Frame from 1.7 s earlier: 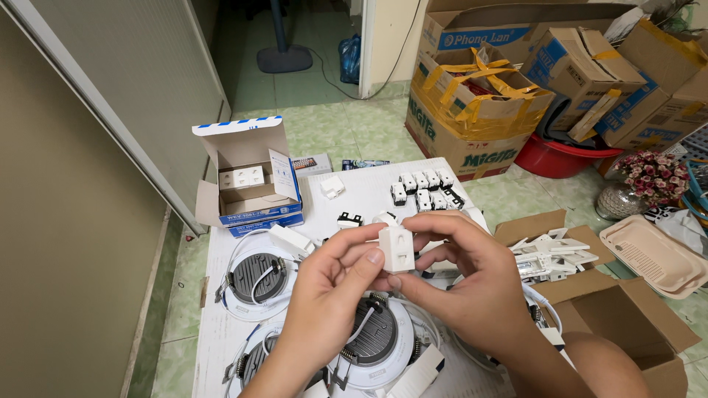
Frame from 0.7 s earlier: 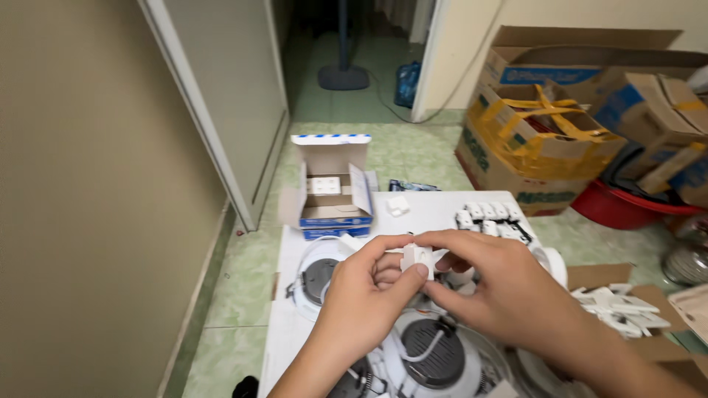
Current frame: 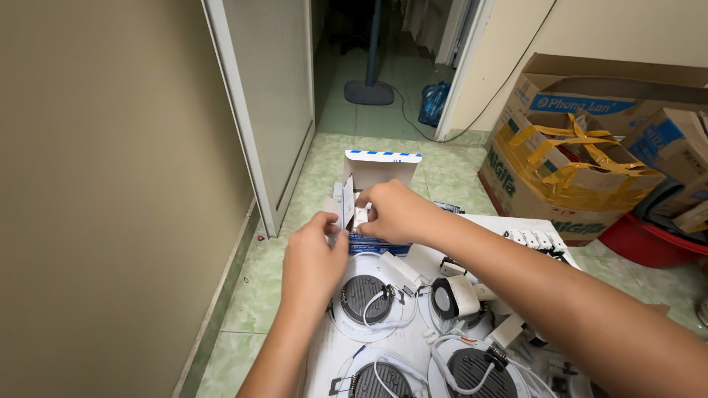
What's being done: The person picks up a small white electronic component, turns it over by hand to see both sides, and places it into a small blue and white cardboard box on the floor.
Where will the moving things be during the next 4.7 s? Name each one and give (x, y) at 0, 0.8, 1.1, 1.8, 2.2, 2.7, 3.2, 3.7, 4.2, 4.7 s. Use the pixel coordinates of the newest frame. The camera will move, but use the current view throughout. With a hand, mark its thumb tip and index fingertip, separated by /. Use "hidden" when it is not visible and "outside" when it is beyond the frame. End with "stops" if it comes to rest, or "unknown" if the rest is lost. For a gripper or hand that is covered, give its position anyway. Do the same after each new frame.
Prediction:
white socket module: (439, 228) (439, 228) (439, 228) (441, 228) (442, 228) (540, 295) (547, 304) (555, 311) stops
left hand: (341, 233)/(335, 220) (347, 236)/(340, 224) (349, 237)/(339, 224) (369, 241)/(359, 241) (401, 251)/(390, 249) (546, 325)/(538, 270) (558, 337)/(544, 277) (563, 343)/(558, 284) (569, 341)/(554, 284) (552, 334)/(556, 296)
right hand: (362, 227)/(359, 207) (369, 226)/(363, 216) (380, 214)/(371, 205) (419, 230)/(445, 222) (449, 249)/(440, 217) (533, 327)/(527, 270) (559, 335)/(542, 279) (554, 333)/(532, 286) (550, 336)/(539, 284) (563, 336)/(542, 286)

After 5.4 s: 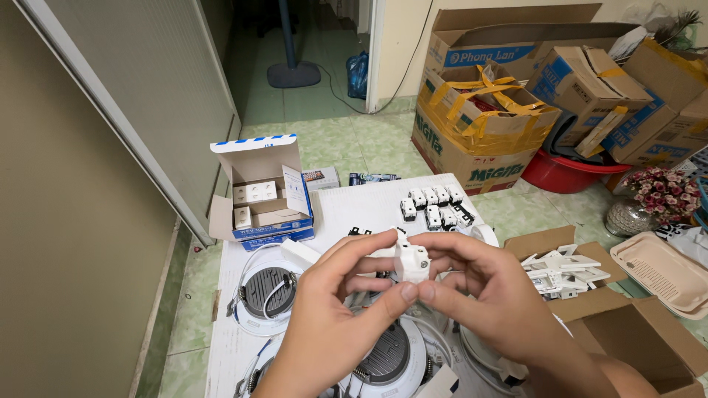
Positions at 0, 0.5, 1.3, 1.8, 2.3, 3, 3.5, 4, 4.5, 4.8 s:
left hand: (414, 290)/(399, 239) (411, 292)/(399, 241) (413, 288)/(396, 237) (411, 288)/(397, 243) (418, 297)/(412, 251) (413, 295)/(400, 238) (412, 294)/(397, 240) (404, 291)/(394, 245) (401, 291)/(393, 246) (396, 286)/(391, 257)
right hand: (420, 288)/(409, 243) (418, 296)/(410, 238) (421, 291)/(415, 249) (420, 292)/(408, 245) (425, 279)/(409, 253) (415, 297)/(409, 236) (408, 295)/(408, 239) (405, 293)/(404, 240) (401, 297)/(402, 245) (400, 298)/(404, 244)

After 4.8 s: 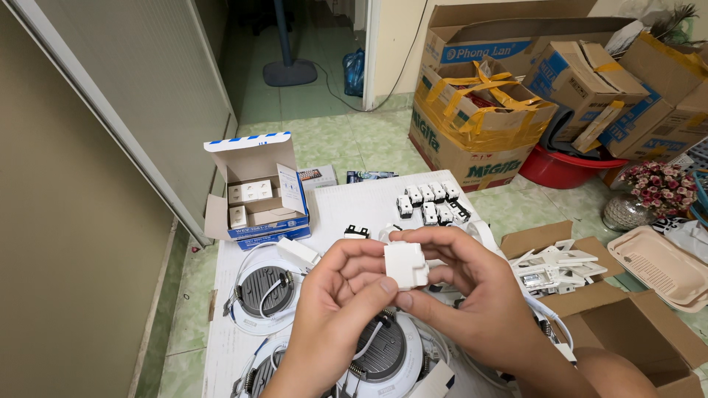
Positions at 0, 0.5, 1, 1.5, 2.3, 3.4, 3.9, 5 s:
white socket module: (406, 265) (404, 265) (403, 264) (399, 262) (397, 263) (356, 246) (264, 202) hidden
left hand: (393, 283)/(387, 254) (398, 284)/(387, 251) (397, 281)/(390, 248) (402, 283)/(380, 252) (391, 276)/(388, 247) (345, 255)/(361, 228) (210, 229)/(208, 213) (243, 237)/(240, 213)
right hand: (396, 296)/(399, 242) (399, 291)/(399, 241) (394, 294)/(403, 242) (400, 286)/(402, 240) (397, 291)/(402, 237) (366, 270)/(350, 216) (269, 218)/(266, 188) (295, 190)/(293, 185)

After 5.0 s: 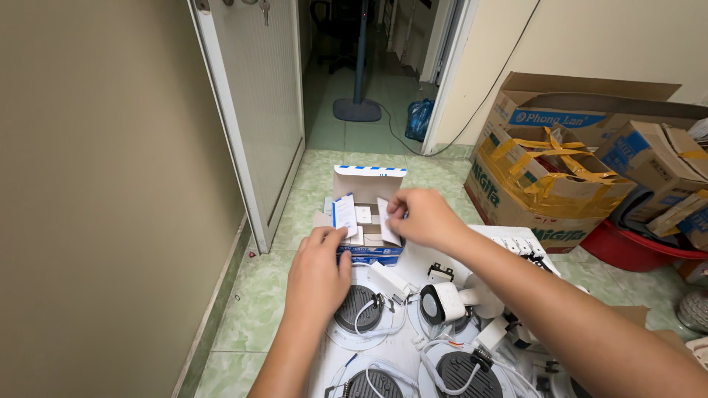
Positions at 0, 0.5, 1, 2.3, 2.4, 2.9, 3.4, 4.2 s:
blue and white cardboard box of sockets: (368, 228) (367, 229) (366, 227) (361, 229) (358, 229) (398, 182) (414, 216) (375, 261)
empty blue and white cardboard box: (371, 260) (371, 260) (371, 260) (371, 260) (371, 260) (364, 238) (311, 227) (368, 229)
left hand: (346, 254)/(344, 231) (343, 263)/(352, 249) (342, 266)/(351, 254) (330, 252)/(331, 232) (325, 243)/(308, 226) (325, 242)/(324, 250) (265, 231)/(267, 235) (327, 229)/(325, 237)
right hand: (395, 220)/(391, 216) (407, 208)/(404, 191) (399, 235)/(391, 229) (369, 254)/(364, 214) (361, 256)/(357, 202) (393, 212)/(398, 156) (407, 236)/(411, 190) (376, 216)/(362, 196)

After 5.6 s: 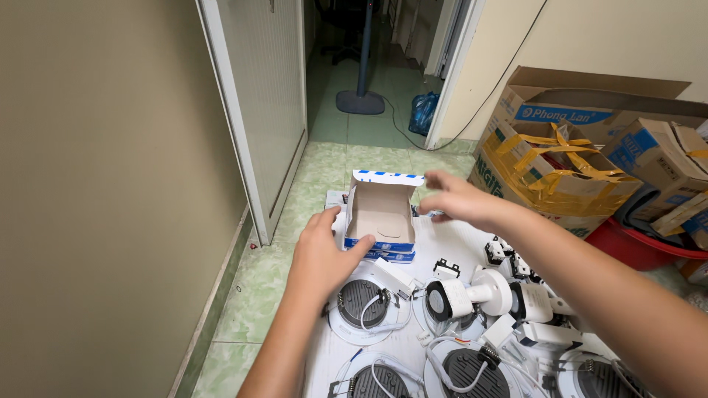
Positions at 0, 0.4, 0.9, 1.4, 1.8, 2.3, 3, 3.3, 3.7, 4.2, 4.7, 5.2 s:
black and white switch module: (446, 270) (446, 270) (446, 270) (446, 270) (447, 263) (523, 294) (534, 295) (535, 296) (538, 298) (542, 303) (550, 304) (545, 301)
left hand: (365, 237)/(337, 209) (360, 255)/(342, 225) (345, 256)/(335, 226) (319, 253)/(317, 221) (353, 242)/(333, 264) (538, 332)/(530, 259) (539, 325)/(525, 269) (539, 325)/(520, 270) (554, 331)/(528, 268) (546, 332)/(543, 281) (556, 337)/(540, 279) (557, 339)/(533, 275)
right hand: (409, 210)/(424, 176) (420, 251)/(406, 233) (417, 252)/(394, 231) (447, 254)/(439, 243) (451, 268)/(438, 258) (531, 304)/(505, 265) (536, 321)/(516, 269) (536, 325)/(522, 276) (534, 327)/(526, 277) (556, 310)/(520, 286) (555, 321)/(526, 278) (541, 334)/(531, 273)

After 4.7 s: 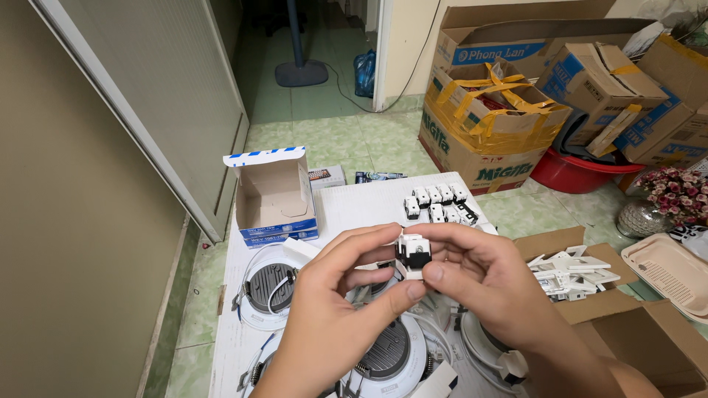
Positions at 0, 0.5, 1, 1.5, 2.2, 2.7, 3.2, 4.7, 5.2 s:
left hand: (417, 287)/(404, 232) (419, 289)/(400, 228) (413, 290)/(401, 232) (419, 283)/(398, 224) (411, 282)/(405, 235) (415, 284)/(406, 232) (410, 280)/(397, 226) (395, 273)/(391, 231) (394, 270)/(386, 236)
right hand: (430, 269)/(408, 231) (415, 286)/(408, 225) (427, 271)/(411, 240) (421, 281)/(415, 237) (425, 274)/(407, 235) (423, 277)/(408, 239) (414, 287)/(405, 230) (402, 289)/(408, 235) (404, 287)/(411, 232)

